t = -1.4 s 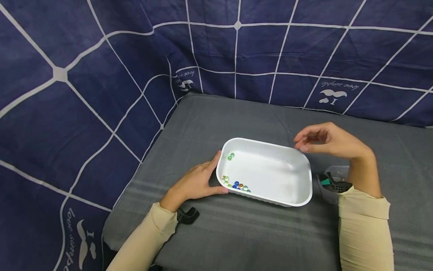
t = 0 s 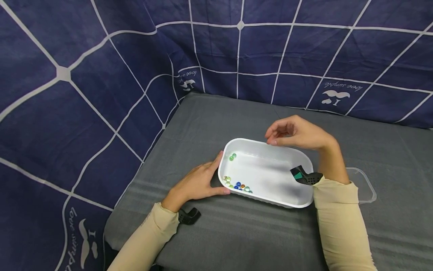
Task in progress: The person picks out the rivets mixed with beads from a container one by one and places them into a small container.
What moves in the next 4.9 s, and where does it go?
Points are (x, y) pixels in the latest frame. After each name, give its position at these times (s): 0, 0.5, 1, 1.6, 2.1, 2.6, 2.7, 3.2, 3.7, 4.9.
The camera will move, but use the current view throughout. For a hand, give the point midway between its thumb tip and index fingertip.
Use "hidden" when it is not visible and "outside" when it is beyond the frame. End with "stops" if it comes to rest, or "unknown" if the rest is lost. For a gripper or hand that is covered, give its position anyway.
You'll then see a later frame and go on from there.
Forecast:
small brass rivet: (225, 178) (225, 178) (225, 178) (225, 178) (225, 178) hidden hidden hidden hidden (231, 168)
right hand: (269, 142) (255, 143) (239, 153) (231, 166) (227, 176) (225, 180) (225, 180) (226, 180) (227, 178) (233, 170)

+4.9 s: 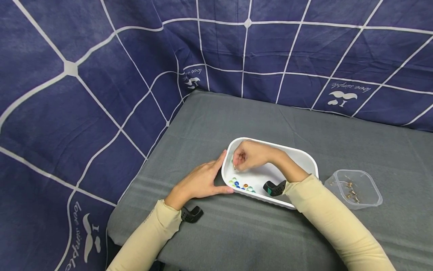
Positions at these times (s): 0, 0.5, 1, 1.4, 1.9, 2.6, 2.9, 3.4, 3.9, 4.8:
small brass rivet: (235, 167) (241, 159) (245, 155) (249, 154) (255, 153) (276, 152) (284, 153) (298, 155) (313, 156) (343, 155)
right hand: (236, 169) (242, 161) (247, 157) (250, 156) (257, 154) (277, 155) (286, 157) (301, 159) (315, 161) (347, 160)

